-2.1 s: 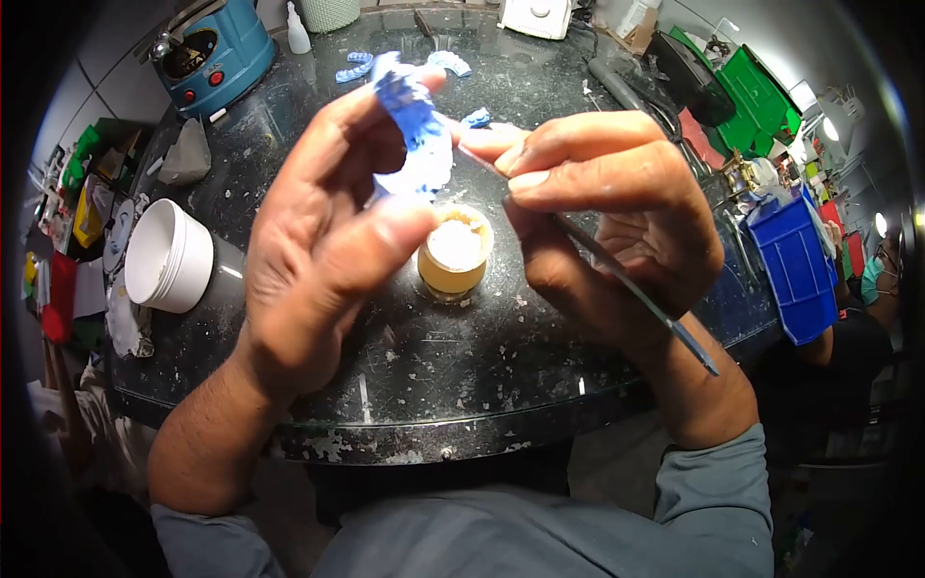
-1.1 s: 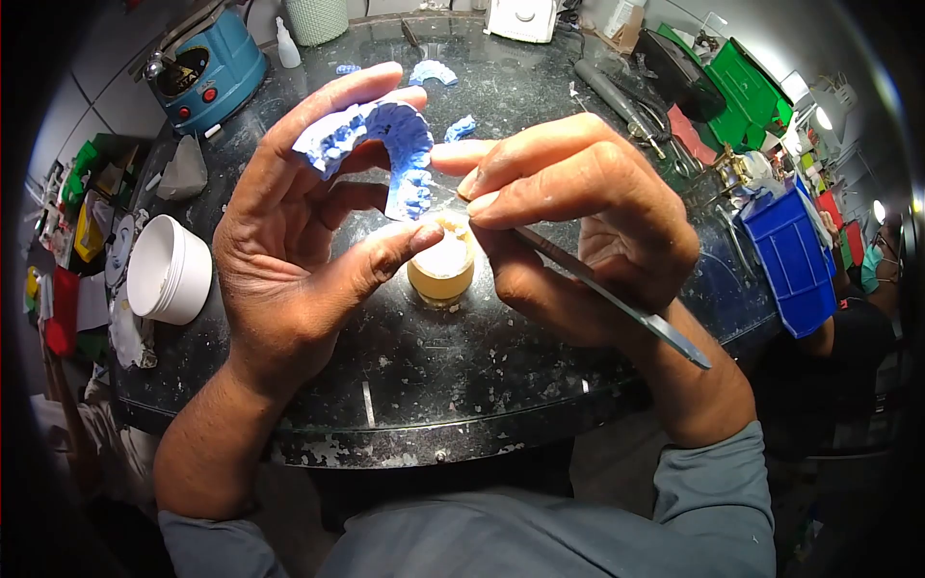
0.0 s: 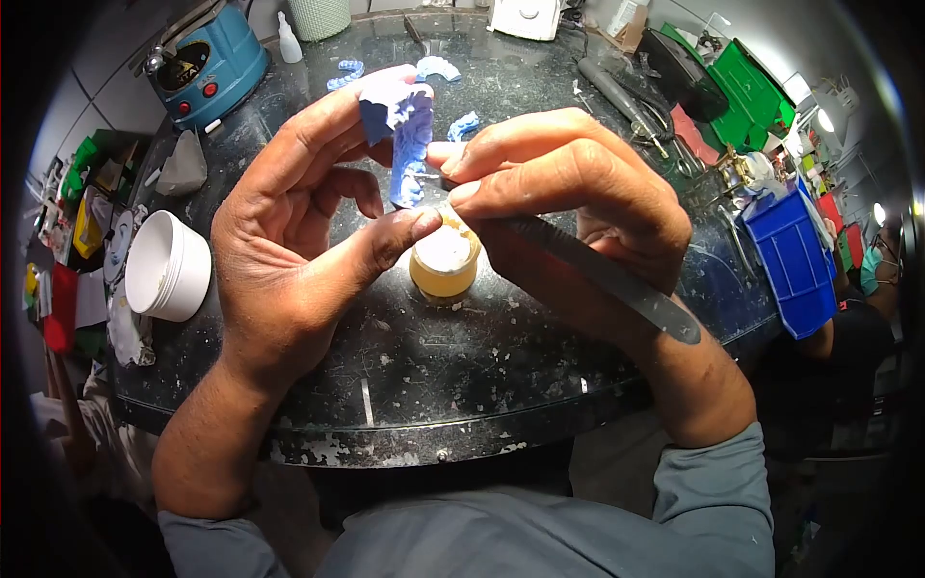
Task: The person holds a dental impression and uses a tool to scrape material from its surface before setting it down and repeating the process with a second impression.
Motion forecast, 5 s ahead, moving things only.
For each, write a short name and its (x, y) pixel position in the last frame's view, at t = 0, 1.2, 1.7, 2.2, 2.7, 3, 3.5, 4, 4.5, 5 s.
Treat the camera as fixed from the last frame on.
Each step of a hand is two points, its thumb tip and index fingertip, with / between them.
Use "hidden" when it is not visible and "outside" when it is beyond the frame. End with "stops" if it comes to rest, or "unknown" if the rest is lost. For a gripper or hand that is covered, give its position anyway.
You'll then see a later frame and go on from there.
blue horseshoe-shaped dental cast: (406, 130) hidden (412, 135) (403, 131) (373, 135) (363, 130) (371, 114) (404, 144) (412, 154) (408, 131)
metal scalpel: (567, 246) (571, 246) (574, 246) (577, 251) (593, 232) (618, 126) (547, 166) (541, 172) (571, 168) (573, 182)
right hand: (466, 238)/(480, 200) (484, 212)/(485, 200) (474, 227)/(481, 201) (482, 217)/(490, 197) (513, 215)/(505, 178) (569, 92)/(519, 97) (462, 168)/(473, 217) (459, 174)/(464, 217) (515, 131)/(481, 176) (512, 184)/(501, 153)

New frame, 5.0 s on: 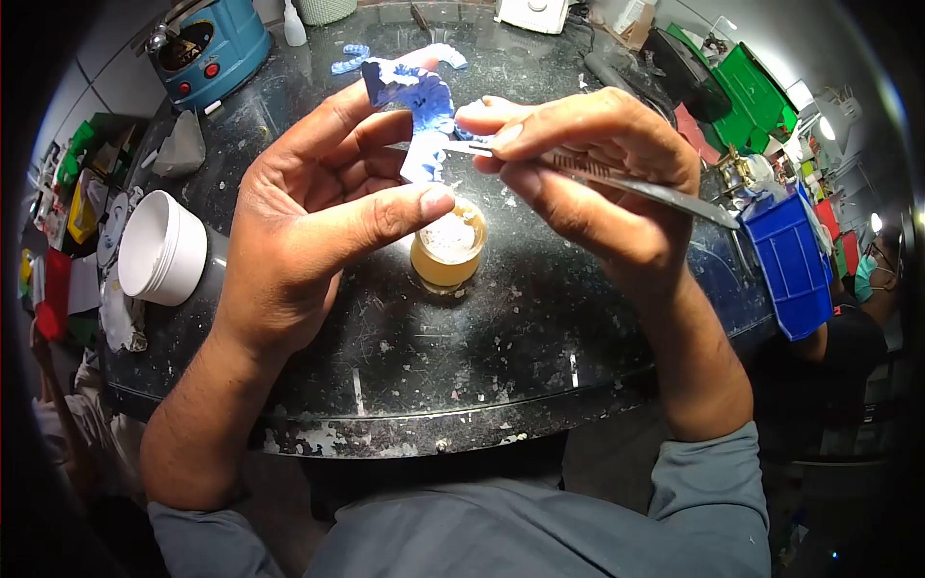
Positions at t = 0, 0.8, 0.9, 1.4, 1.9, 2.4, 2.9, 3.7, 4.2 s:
blue horseshoe-shaped dental cast: (423, 110) (426, 112) (425, 113) (423, 112) (422, 111) (425, 113) (423, 114) (389, 176) (410, 209)
metal scalpel: (590, 169) (594, 190) (594, 192) (594, 200) (591, 200) (599, 197) (598, 208) (561, 207) (566, 216)
left hand: (433, 213)/(421, 72) (443, 216)/(419, 77) (443, 215)/(421, 73) (438, 214)/(418, 70) (436, 210)/(419, 71) (438, 212)/(420, 73) (439, 212)/(420, 72) (449, 214)/(390, 100) (424, 221)/(380, 134)
right hand: (528, 168)/(520, 135) (520, 186)/(509, 159) (516, 188)/(506, 157) (517, 185)/(502, 157) (530, 185)/(504, 159) (519, 186)/(514, 155) (512, 197)/(502, 168) (451, 193)/(466, 166) (454, 199)/(468, 180)

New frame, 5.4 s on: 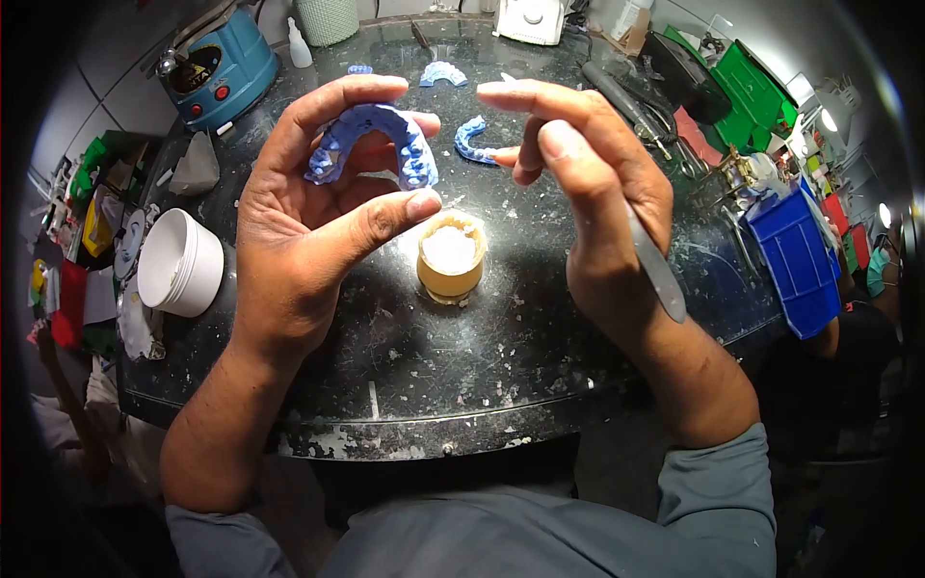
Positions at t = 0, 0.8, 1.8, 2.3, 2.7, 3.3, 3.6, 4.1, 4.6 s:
blue horseshoe-shaped dental cast: (374, 130) (373, 128) (361, 132) (359, 136) (385, 174) (393, 156) (403, 145) (424, 131) (371, 157)
metal scalpel: (614, 199) (592, 175) (591, 123) (581, 194) (616, 202) (589, 174) (556, 196) (577, 186) (557, 178)
left hand: (430, 209)/(390, 79) (423, 199)/(387, 65) (422, 189)/(387, 89) (394, 184)/(384, 94) (325, 174)/(418, 126) (390, 193)/(416, 115) (394, 171)/(408, 110) (322, 161)/(428, 117) (262, 108)/(398, 128)
right hand: (553, 143)/(502, 94) (530, 137)/(528, 90) (640, 87)/(541, 67) (519, 185)/(500, 141) (555, 168)/(500, 103) (569, 154)/(532, 52) (462, 202)/(464, 137) (491, 157)/(489, 117) (508, 170)/(491, 97)

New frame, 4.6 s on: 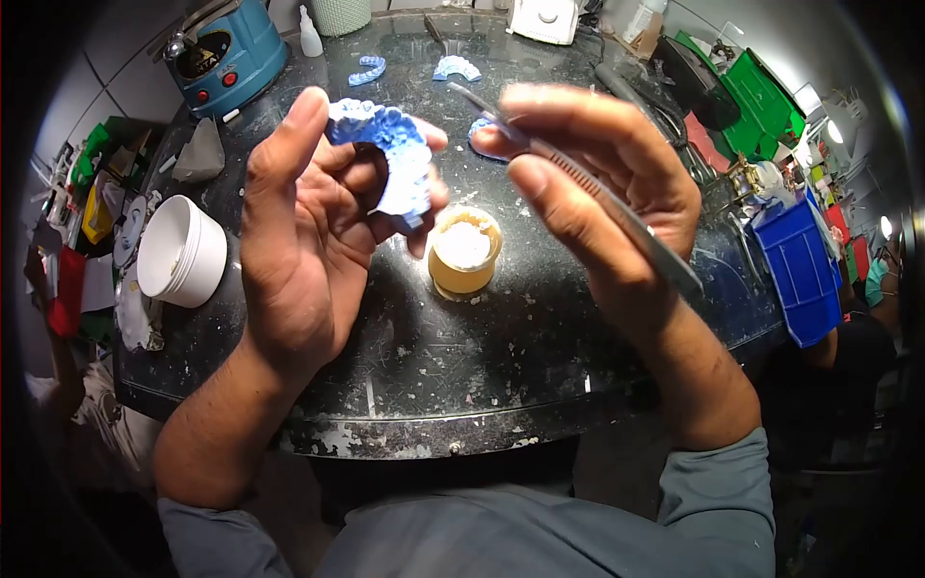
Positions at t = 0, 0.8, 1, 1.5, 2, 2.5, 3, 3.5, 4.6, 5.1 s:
blue horseshoe-shaped dental cast: (393, 147) (393, 183) (394, 183) (398, 188) (398, 189) (399, 191) (385, 198) (401, 178) (435, 165) (437, 161)
metal scalpel: (585, 179) (559, 280) (559, 276) (570, 286) (563, 291) (564, 294) (578, 312) (586, 297) (575, 271) (580, 255)
left hand: (281, 89)/(420, 119) (296, 191)/(369, 127) (288, 174)/(373, 135) (300, 165)/(389, 151) (318, 189)/(354, 112) (319, 195)/(344, 104) (284, 192)/(341, 93) (220, 148)/(393, 156) (487, 270)/(395, 96) (473, 256)/(399, 104)
right hand: (536, 168)/(523, 93) (478, 236)/(482, 231) (479, 241)/(484, 233) (486, 246)/(496, 237) (485, 247)/(490, 245) (488, 251)/(494, 244) (489, 259)/(518, 246) (497, 227)/(526, 217) (508, 206)/(547, 203) (510, 191)/(541, 186)

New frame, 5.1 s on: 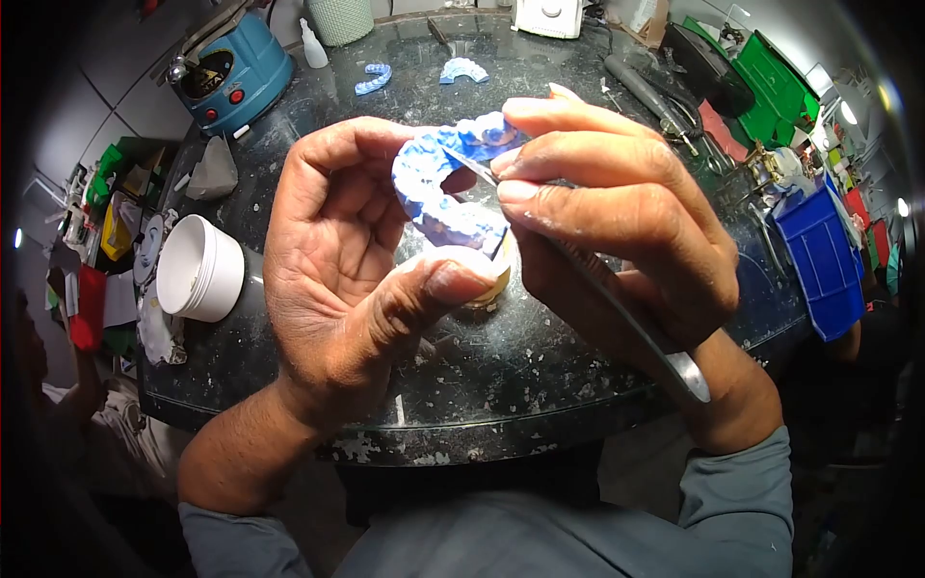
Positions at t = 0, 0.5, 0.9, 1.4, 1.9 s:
metal scalpel: (585, 266) (596, 282) (592, 286) stops
left hand: (465, 278)/(395, 118) (458, 289)/(383, 111) (459, 288)/(378, 111) (475, 294)/(382, 108) (479, 293)/(384, 111)
right hand: (512, 201)/(538, 197) (516, 225)/(558, 221) (516, 223)/(550, 217) (516, 227)/(554, 215) (508, 234)/(550, 223)

